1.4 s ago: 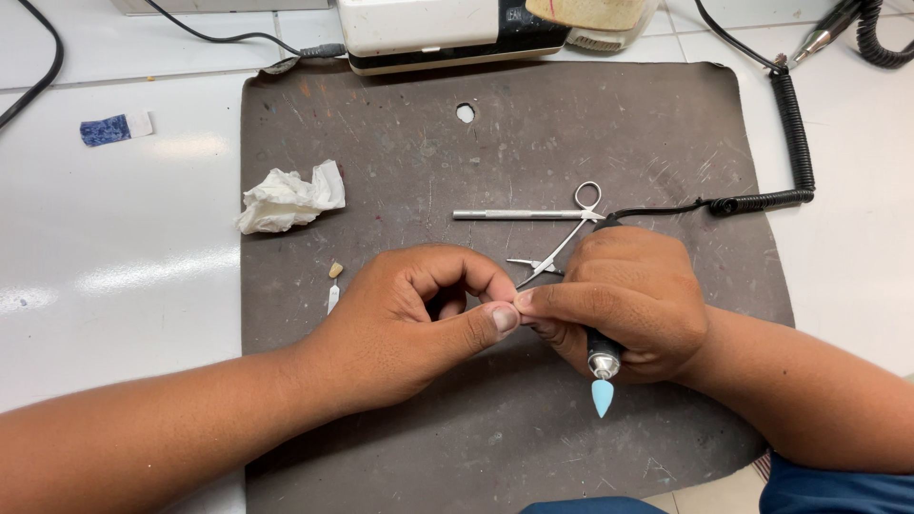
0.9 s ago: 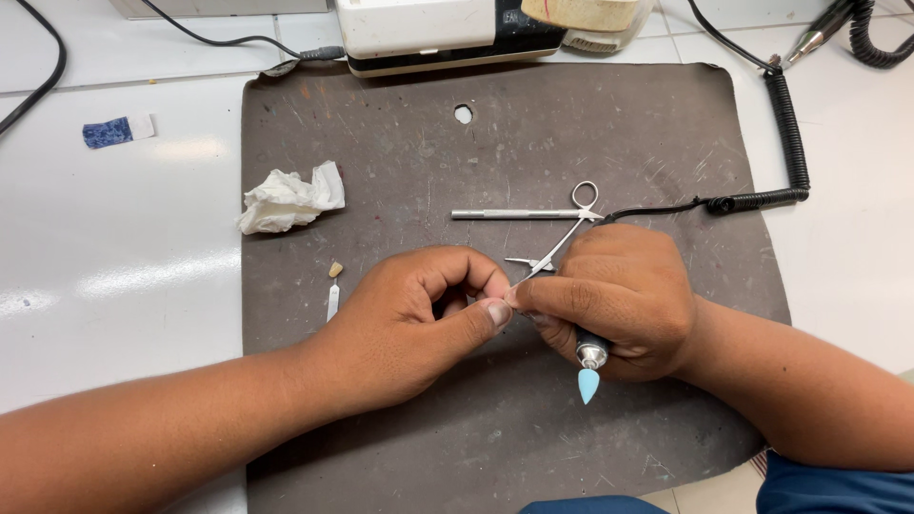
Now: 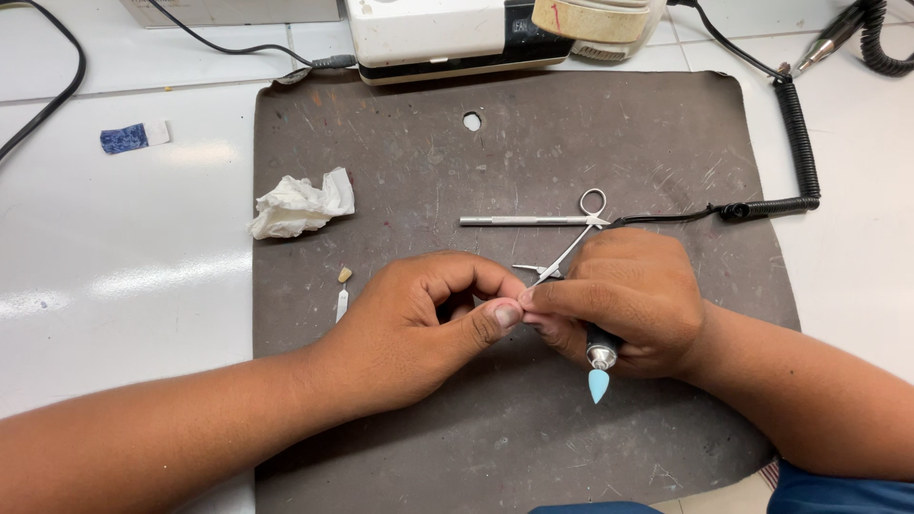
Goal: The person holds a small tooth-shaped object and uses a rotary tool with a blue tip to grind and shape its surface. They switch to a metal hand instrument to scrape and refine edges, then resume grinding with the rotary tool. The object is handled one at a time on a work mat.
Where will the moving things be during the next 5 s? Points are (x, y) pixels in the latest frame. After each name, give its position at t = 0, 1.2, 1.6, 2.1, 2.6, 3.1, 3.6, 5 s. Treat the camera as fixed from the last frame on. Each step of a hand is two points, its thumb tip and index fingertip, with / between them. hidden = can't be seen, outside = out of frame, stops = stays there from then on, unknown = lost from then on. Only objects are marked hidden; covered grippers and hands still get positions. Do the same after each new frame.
small tooth-shaped crown: hidden (481, 242) (488, 259) (492, 275) (494, 287) (497, 294) (502, 304) (505, 309)
black rotary tool with blue tip: (604, 314) (632, 158) stops
silver scalpel knife: (537, 221) (546, 227) (696, 250) (634, 347) (611, 367) (608, 377) (617, 387) (624, 395)
left hand: (517, 311)/(523, 306) (475, 241)/(490, 253) (482, 262)/(492, 262) (485, 282)/(493, 284) (483, 297)/(491, 298) (487, 305)/(495, 302) (493, 312)/(507, 310) (501, 317)/(507, 310)
right hand: (526, 315)/(538, 297) (547, 238)/(563, 220) (621, 268)/(644, 248) (568, 335)/(570, 307) (554, 356)/(549, 325) (553, 368)/(542, 344) (561, 375)/(556, 347) (563, 377)/(565, 355)

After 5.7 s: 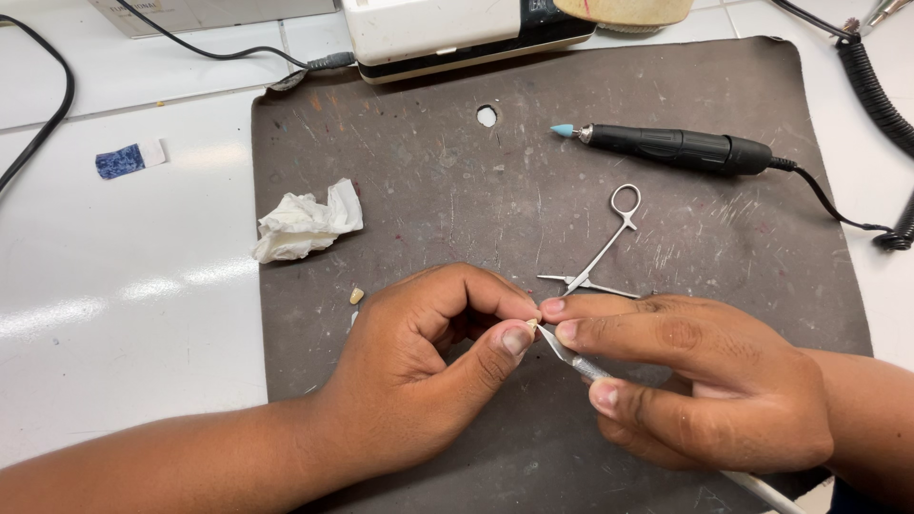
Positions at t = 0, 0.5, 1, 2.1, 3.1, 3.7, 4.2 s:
small tooth-shaped crown: (531, 326) (532, 324) (531, 323) (534, 325) (502, 286) (509, 290) (530, 315)
silver scalpel knife: (671, 428) (671, 429) (670, 431) (652, 434) (731, 355) (758, 266) (705, 386)
left hand: (527, 338)/(532, 327) (526, 334)/(532, 326) (520, 328)/(539, 327) (519, 326)/(546, 332) (488, 295)/(511, 287) (499, 297)/(520, 294) (523, 323)/(537, 315)
right hand: (594, 395)/(599, 379) (593, 394)/(602, 380) (597, 398)/(602, 382) (583, 388)/(614, 391) (616, 304)/(623, 297) (640, 282)/(655, 252) (598, 363)/(634, 345)

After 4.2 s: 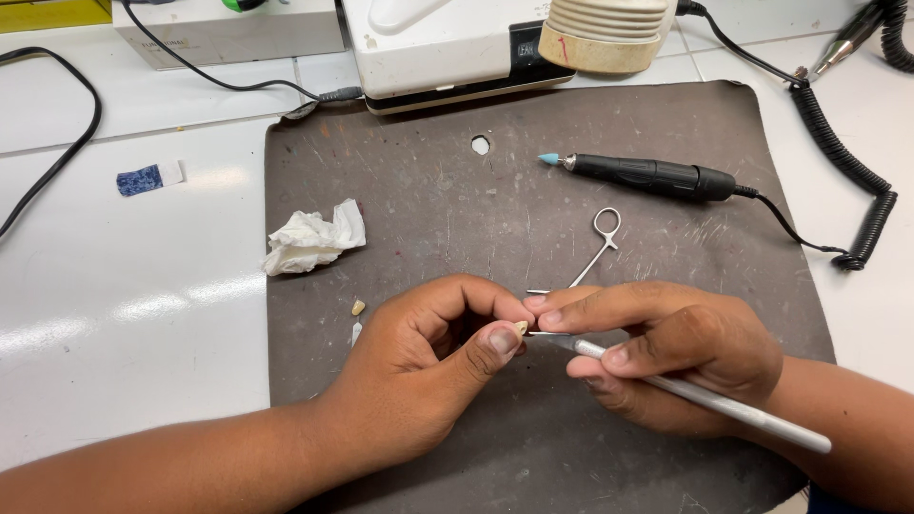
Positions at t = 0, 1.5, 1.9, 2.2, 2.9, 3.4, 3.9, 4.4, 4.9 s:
small tooth-shaped crown: (521, 327) (540, 364) (577, 495) (561, 438) (507, 291) (525, 327) (534, 340) stops
black rotary tool with blue tip: (646, 174) (646, 174) (646, 174) (646, 174) (669, 232) (637, 295) (631, 299) stops
silver scalpel knife: (681, 388) (678, 381) (692, 224) (551, 250) stops
left hand: (514, 334)/(528, 328) (526, 367)/(544, 369) (564, 485)/(573, 491) (542, 436)/(557, 437) (495, 298)/(510, 289) (513, 331)/(529, 321) (522, 346)/(536, 338) stops
right hand: (585, 374)/(617, 354) (593, 384)/(590, 336) (631, 192)/(650, 176) (616, 201)/(595, 177) (612, 221)/(623, 203) (530, 359)/(603, 303) (522, 364)/(604, 307) (523, 371)/(605, 312) (522, 369)/(599, 313)

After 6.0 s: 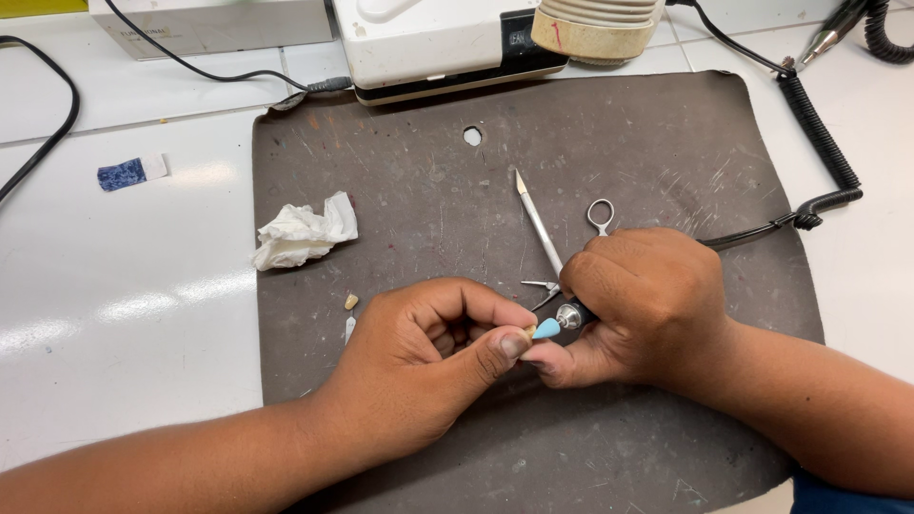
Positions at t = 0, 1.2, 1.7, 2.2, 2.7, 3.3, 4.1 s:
black rotary tool with blue tip: (617, 291) (616, 291) (629, 292) (628, 298) (623, 298) (624, 293) (614, 326)
right hand: (514, 358)/(591, 302) (514, 360)/(589, 301) (519, 360)/(598, 302) (522, 364)/(595, 304) (518, 365)/(597, 312) (519, 347)/(592, 302) (530, 342)/(544, 319)

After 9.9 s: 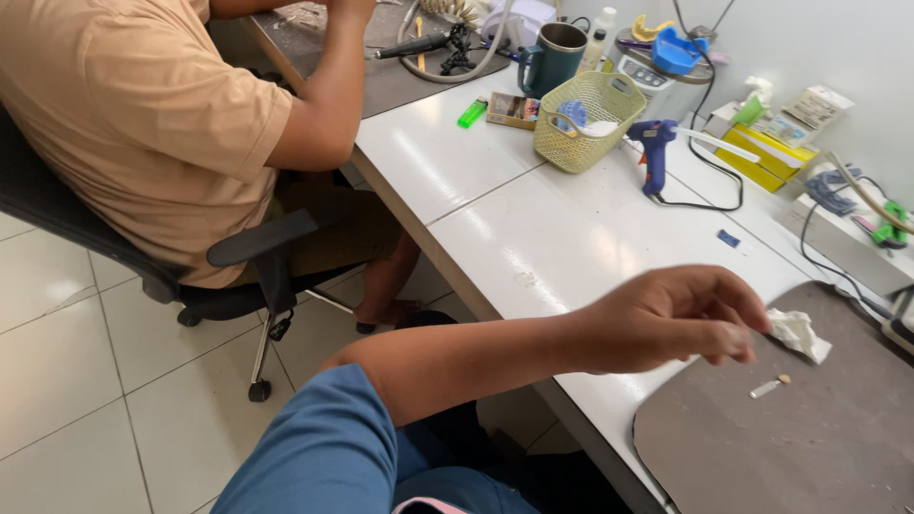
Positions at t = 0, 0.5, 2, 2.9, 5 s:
left hand: (728, 339)/(744, 332) outside (879, 513)/(881, 502) (867, 459)/(857, 457) outside

